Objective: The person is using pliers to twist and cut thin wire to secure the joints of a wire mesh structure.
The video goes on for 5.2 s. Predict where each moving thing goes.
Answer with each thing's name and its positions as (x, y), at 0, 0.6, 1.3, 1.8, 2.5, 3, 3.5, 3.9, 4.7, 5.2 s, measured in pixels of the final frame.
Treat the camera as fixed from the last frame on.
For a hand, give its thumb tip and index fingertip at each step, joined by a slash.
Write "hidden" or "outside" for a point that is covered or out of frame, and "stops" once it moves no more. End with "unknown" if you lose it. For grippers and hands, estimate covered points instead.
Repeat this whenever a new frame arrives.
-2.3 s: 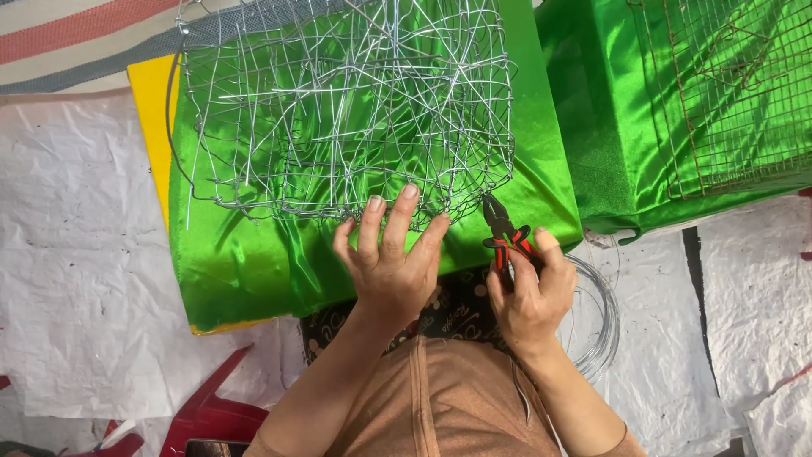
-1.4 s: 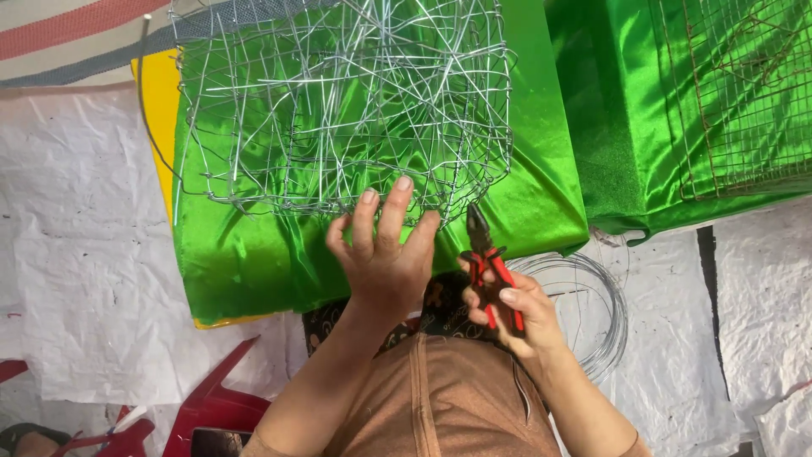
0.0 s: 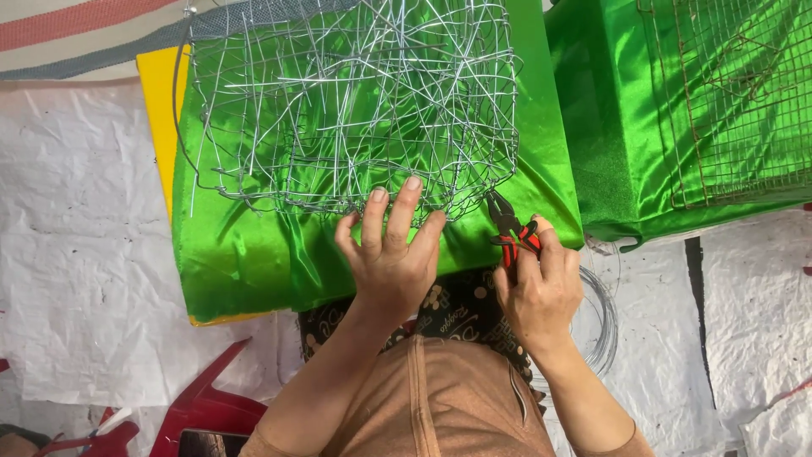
red and black pliers: (514, 237) (502, 251) (493, 259) (486, 256) (512, 240) (468, 334) (456, 232) (449, 232) (447, 239) (440, 245)
silver wire mesh cage: (359, 104) (360, 103) (367, 101) (352, 101) (359, 93) (345, 67) (332, 72) stops
left hand: (435, 217)/(437, 220) (431, 214)/(434, 221) (474, 232)/(481, 226) (474, 252)/(470, 196) (455, 247)/(461, 205) (420, 224)/(425, 156) (409, 216)/(416, 166) (410, 215)/(420, 166) (417, 211)/(425, 163) (419, 195)/(401, 160)
right hand: (510, 255)/(520, 254) (483, 290)/(479, 284) (497, 292)/(494, 295) (477, 280)/(487, 276) (526, 262)/(533, 255) (471, 360)/(483, 347) (448, 276)/(456, 262) (442, 271)/(447, 262) (451, 268)/(449, 266) (441, 271)/(440, 268)

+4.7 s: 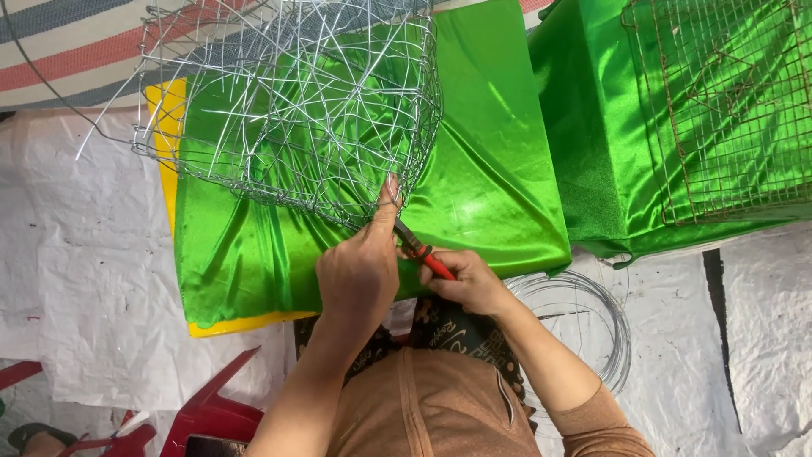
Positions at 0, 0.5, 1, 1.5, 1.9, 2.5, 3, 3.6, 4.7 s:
red and black pliers: (425, 256) (417, 263) (429, 260) (419, 282) (425, 266) (422, 288) (427, 277) (426, 261) (418, 274)
silver wire mesh cage: (294, 102) (294, 100) (305, 102) (309, 97) (309, 99) (311, 97) (306, 106) (304, 111) (314, 119)
left hand: (383, 233)/(387, 187) (386, 217)/(366, 184) (386, 210)/(374, 192) (385, 212)/(374, 196) (383, 211)/(374, 193) (385, 214)/(373, 193) (369, 241)/(371, 225) (383, 248)/(388, 266) (354, 262)/(363, 267)
right hand: (430, 285)/(426, 284) (417, 288)/(416, 285) (447, 281)/(449, 277) (423, 322)/(425, 326) (438, 285)/(441, 280) (424, 331)/(411, 336) (424, 320)/(415, 307) (438, 293)/(417, 287) (432, 311)/(413, 298)

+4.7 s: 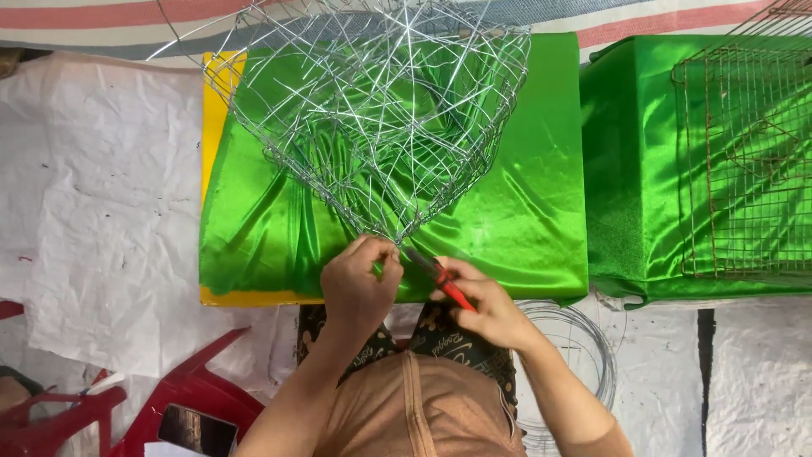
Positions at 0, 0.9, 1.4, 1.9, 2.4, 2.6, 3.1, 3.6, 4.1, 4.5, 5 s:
red and black pliers: (443, 279) (429, 261) (425, 257) (441, 257) (447, 259) (449, 256) (451, 258) (404, 264) (401, 258) (419, 257) (381, 259)
silver wire mesh cage: (378, 112) (377, 136) (375, 138) (374, 133) (370, 135) (370, 135) (366, 139) (368, 144) stops
right hand: (451, 318)/(434, 302) (453, 250)/(429, 228) (458, 268)/(429, 227) (447, 259)/(434, 227) (455, 257)/(443, 237) (460, 257)/(426, 222) (451, 256)/(421, 223) (440, 263)/(434, 225) (455, 252)/(444, 234) (415, 263)/(424, 249) (438, 253)/(408, 232)

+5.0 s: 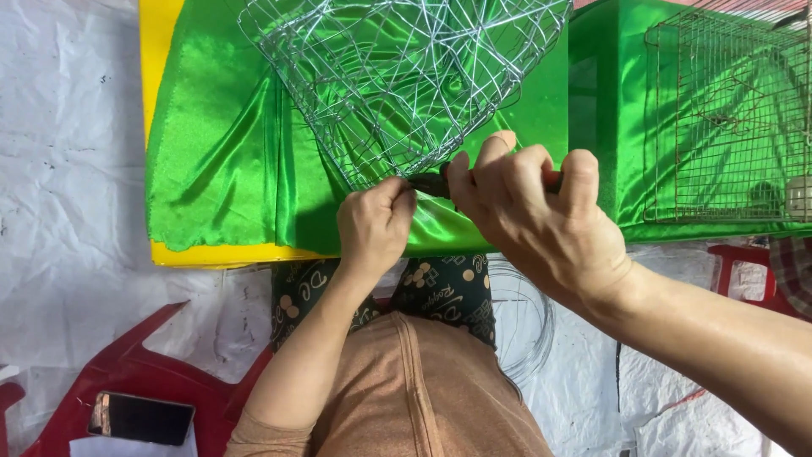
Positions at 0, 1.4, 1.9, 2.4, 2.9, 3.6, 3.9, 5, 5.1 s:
red and black pliers: (447, 182) (435, 183) (418, 188) (434, 178) (488, 195) (475, 242) (458, 238) (444, 247) (443, 247)
silver wire mesh cage: (400, 66) (395, 69) (400, 66) (401, 75) (419, 56) (419, 39) (417, 39) (427, 29) (428, 30)
left hand: (409, 187)/(412, 206) (405, 192)/(403, 214) (420, 177)/(405, 171) (427, 189)/(413, 175) (420, 183)/(416, 174) (429, 199)/(429, 192) (415, 196)/(415, 193) (412, 206)/(426, 170) (415, 206)/(425, 172)
right hand: (516, 172)/(485, 149) (476, 167)/(490, 173) (475, 167)/(484, 160) (488, 160)/(487, 164) (525, 188)/(468, 146) (475, 277)/(468, 256) (459, 278)/(446, 257) (456, 296)/(445, 280) (455, 296)/(446, 281)

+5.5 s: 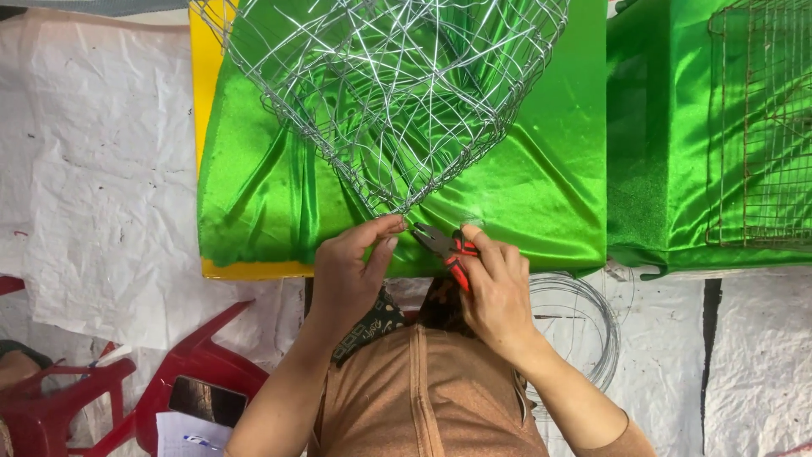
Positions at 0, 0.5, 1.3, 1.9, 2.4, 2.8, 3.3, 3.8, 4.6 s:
red and black pliers: (455, 251) (449, 254) (456, 250) (463, 253) (468, 278) (477, 300) (455, 283) (458, 284) (452, 278)
silver wire mesh cage: (393, 79) (393, 77) (395, 76) (396, 75) (398, 81) (395, 78) (405, 94) stops
left hand: (392, 235)/(402, 215) (398, 239)/(403, 210) (411, 245)/(413, 214) (418, 230)/(419, 199) (456, 212)/(452, 215) (444, 219)/(441, 216) (447, 218)/(442, 227) (459, 223)/(445, 249) (449, 222)/(446, 222)
right hand: (459, 270)/(459, 261) (450, 264)/(457, 263) (458, 264)/(462, 262) (462, 266)/(470, 264) (456, 296)/(463, 291) (471, 342)/(459, 318) stops

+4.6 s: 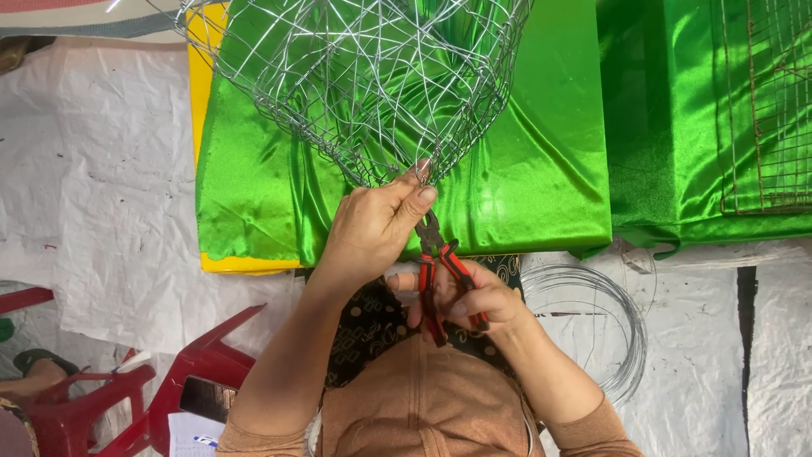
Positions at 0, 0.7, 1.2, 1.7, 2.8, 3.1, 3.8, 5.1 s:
red and black pliers: (436, 256) (438, 255) (428, 262) (410, 273) (448, 260) (474, 216) (446, 200) (402, 204)
silver wire mesh cage: (372, 66) (376, 66) (377, 69) (385, 74) (368, 89) (366, 89) (361, 91) (347, 97)
left hand: (425, 193)/(428, 198) (432, 195)/(433, 191) (436, 186)/(429, 167) (443, 193)/(424, 166) (395, 217)/(386, 179) (402, 208)/(389, 197) (387, 196)/(383, 183) (392, 197)/(375, 172)
right hand: (455, 319)/(442, 296) (453, 315)/(449, 296) (423, 317)/(429, 301) (372, 300)/(386, 294) (451, 286)/(449, 261) (461, 213)/(489, 199) (451, 193)/(435, 161) (452, 213)/(386, 159)

